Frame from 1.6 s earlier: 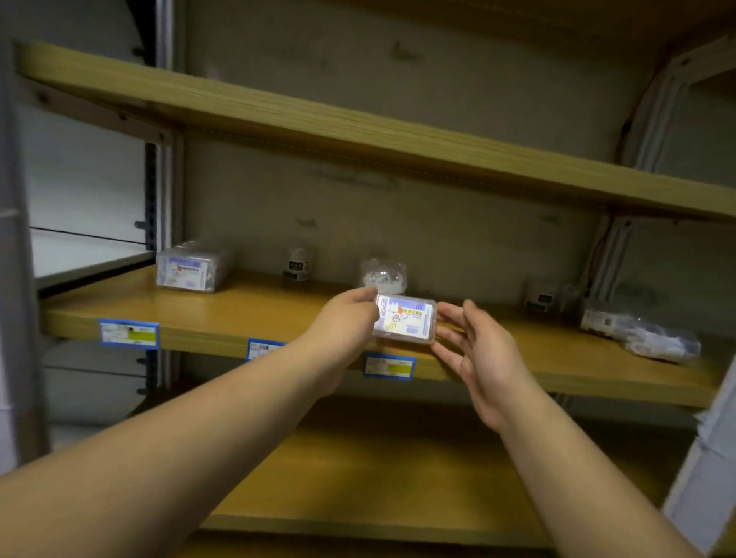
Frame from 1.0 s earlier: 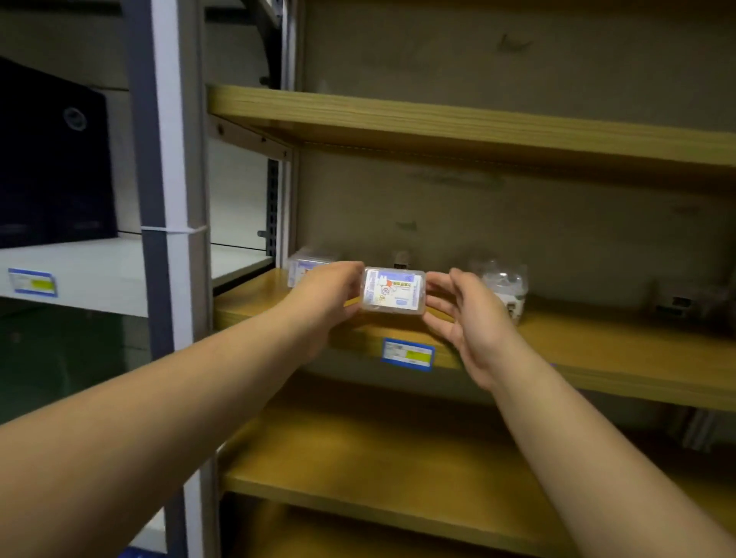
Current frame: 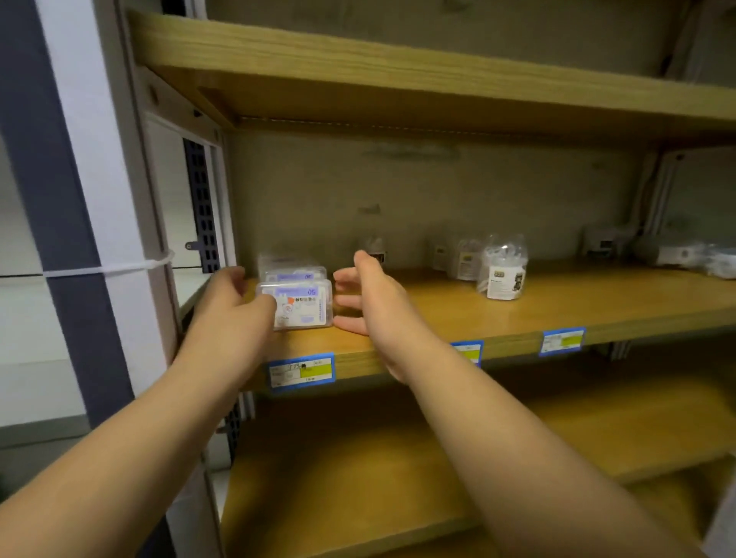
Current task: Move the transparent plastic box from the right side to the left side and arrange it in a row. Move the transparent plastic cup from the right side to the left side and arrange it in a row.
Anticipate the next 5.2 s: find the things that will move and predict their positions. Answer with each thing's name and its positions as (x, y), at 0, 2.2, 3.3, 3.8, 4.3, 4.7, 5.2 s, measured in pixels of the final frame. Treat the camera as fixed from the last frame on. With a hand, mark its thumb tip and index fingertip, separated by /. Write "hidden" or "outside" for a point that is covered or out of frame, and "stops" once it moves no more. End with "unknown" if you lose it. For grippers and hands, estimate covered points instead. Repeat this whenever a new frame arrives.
clear plastic cup with black label: (599, 242) (588, 239) (687, 247) (689, 258) (629, 245) (439, 258) (431, 279)
left hand: (264, 290)/(243, 257) (598, 234)/(596, 232) (687, 249)/(695, 234) (700, 274)/(677, 250) (626, 263)/(627, 233) (417, 272)/(430, 247) (415, 293)/(422, 266)
right hand: (356, 253)/(328, 277) (611, 242)/(596, 247) outside/(688, 238) outside/(689, 249) (697, 209)/(628, 230) (489, 224)/(448, 250) (473, 244)/(438, 265)

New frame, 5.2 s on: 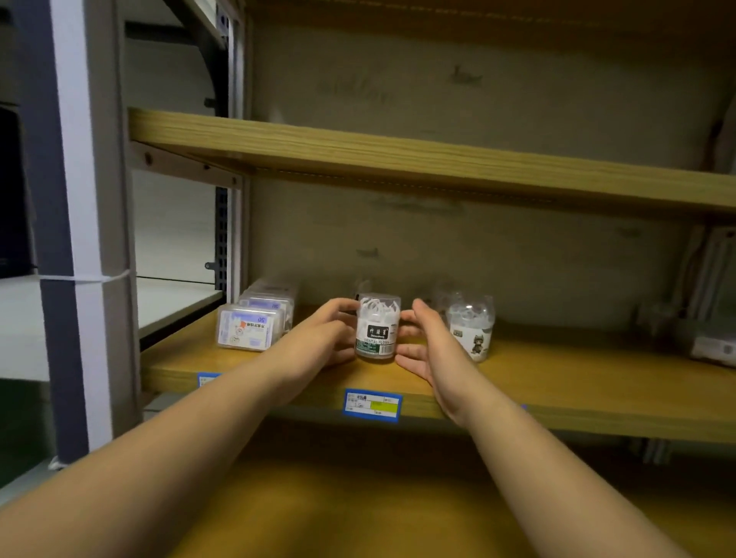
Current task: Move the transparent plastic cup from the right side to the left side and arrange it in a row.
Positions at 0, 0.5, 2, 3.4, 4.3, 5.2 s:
clear plastic cup with black label: (377, 327) (376, 297) (372, 305) (372, 305) (372, 305) hidden
clear plastic cup with black label: outside outside outside outside (732, 359) (385, 332)
left hand: (351, 337)/(367, 312) (361, 297)/(370, 288) (398, 343)/(399, 336) outside outside/(727, 345) (370, 332)/(368, 312)
right hand: (411, 300)/(390, 314) (395, 279)/(379, 281) (541, 327)/(514, 332) outside outside (396, 334)/(394, 320)

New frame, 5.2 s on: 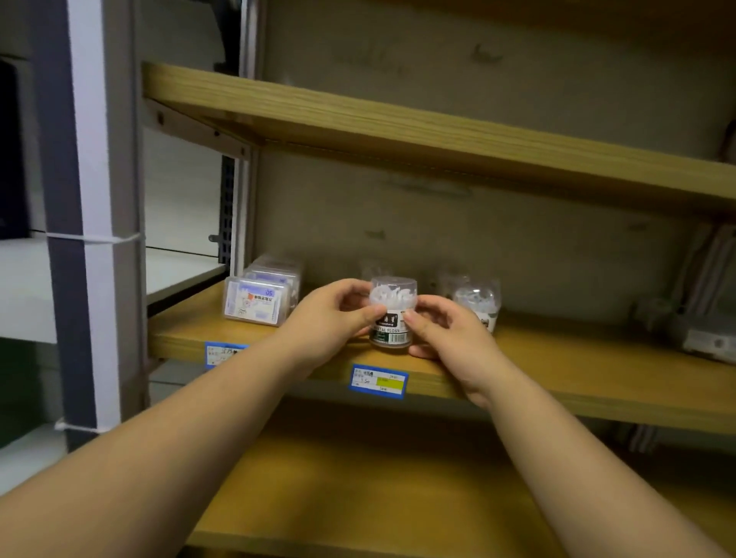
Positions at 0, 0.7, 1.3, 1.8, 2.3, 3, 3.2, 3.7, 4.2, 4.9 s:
clear plastic cup with black label: (392, 312) (386, 293) stops
clear domed plastic cup with cartoon label: (710, 339) (710, 339) (710, 339) (710, 339) (710, 339) (710, 339) (699, 340) (685, 329) (666, 331) (478, 330)
left hand: (379, 311)/(377, 291) (383, 293)/(376, 274) (385, 301)/(373, 277) (382, 287)/(368, 269) (482, 361)/(471, 343) (681, 366)/(661, 343) outside/(704, 319) outside/(699, 314) (722, 336)/(680, 323) (500, 339)/(481, 323)
right hand: (405, 313)/(403, 299) (397, 288)/(395, 283) (393, 302)/(399, 283) (455, 294)/(442, 293) (627, 328)/(599, 344) outside/(728, 345) outside outside outside/(721, 318) (509, 340)/(507, 316)

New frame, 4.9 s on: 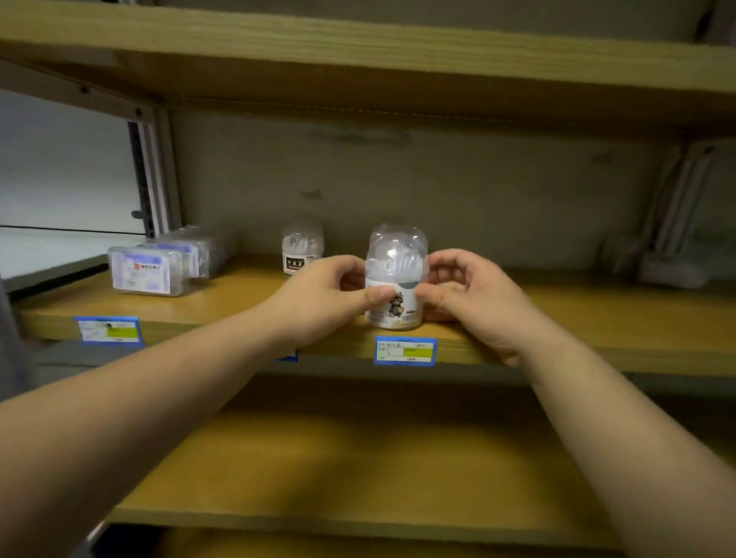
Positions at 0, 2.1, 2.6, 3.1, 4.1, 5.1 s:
clear plastic cup with black label: (673, 272) (673, 272) (647, 258) (625, 247) (629, 278) (288, 225)
left hand: (397, 288)/(388, 273) (690, 299)/(689, 303) unknown
right hand: (416, 290)/(418, 264) (708, 289)/(692, 272) unknown

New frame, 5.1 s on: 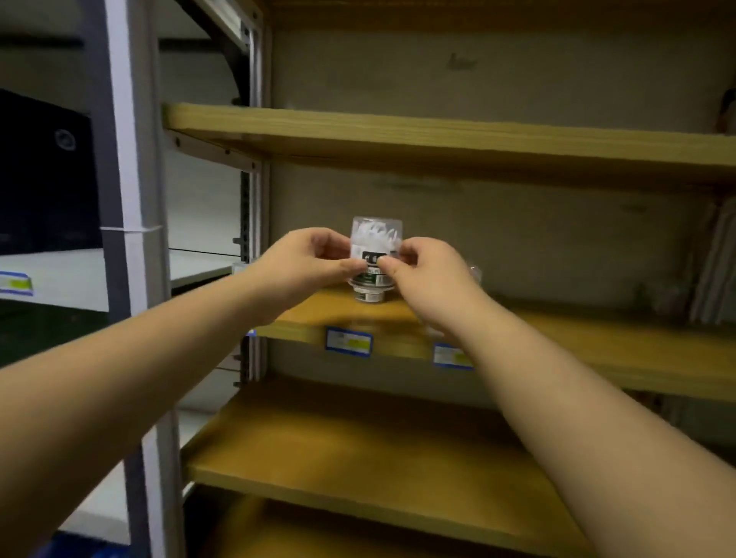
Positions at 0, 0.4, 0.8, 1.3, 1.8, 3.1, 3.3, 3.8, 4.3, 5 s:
clear plastic cup with black label: (375, 252) (362, 288) (370, 286) stops
clear plastic cup with black label: (664, 299) (664, 299) (664, 299) (664, 299) (664, 299) (664, 299) (625, 289) (614, 285) (666, 303) (669, 324)
left hand: (367, 269)/(361, 258) (357, 300)/(352, 288) (364, 299)/(365, 287) (390, 248)/(386, 249) outside (644, 305)/(636, 287) (635, 290)/(630, 288) (635, 282)/(621, 285) (695, 316)/(676, 303) (704, 336)/(672, 322)
right hand: (380, 254)/(381, 258) (368, 294)/(367, 288) (375, 290)/(379, 288) (401, 271)/(395, 255) outside/(721, 312) (660, 293)/(651, 296) (652, 298)/(638, 298) (627, 282)/(631, 283) (712, 302)/(698, 290) (708, 331)/(699, 300)

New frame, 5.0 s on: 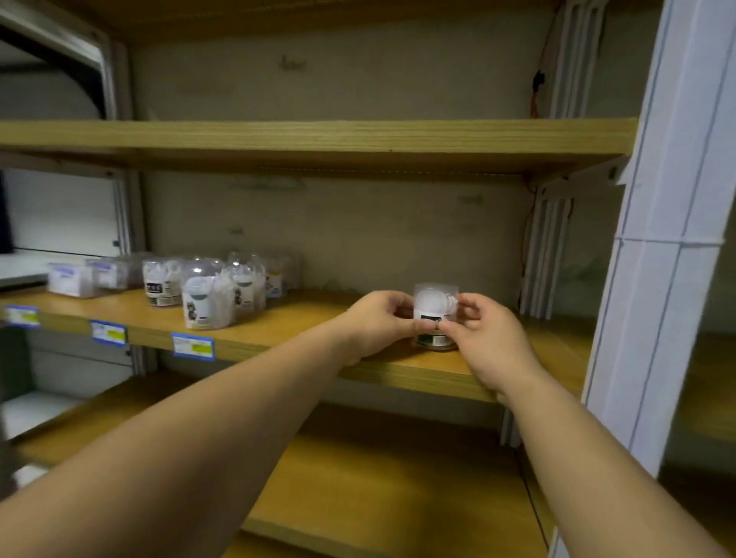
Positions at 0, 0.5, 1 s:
clear plastic cup with black label: (435, 316) (223, 259) (139, 291)
left hand: (434, 326)/(427, 314) (203, 278)/(216, 261) (122, 300)/(134, 289)
right hand: (442, 322)/(453, 291) (217, 269)/(223, 233) (129, 300)/(132, 279)

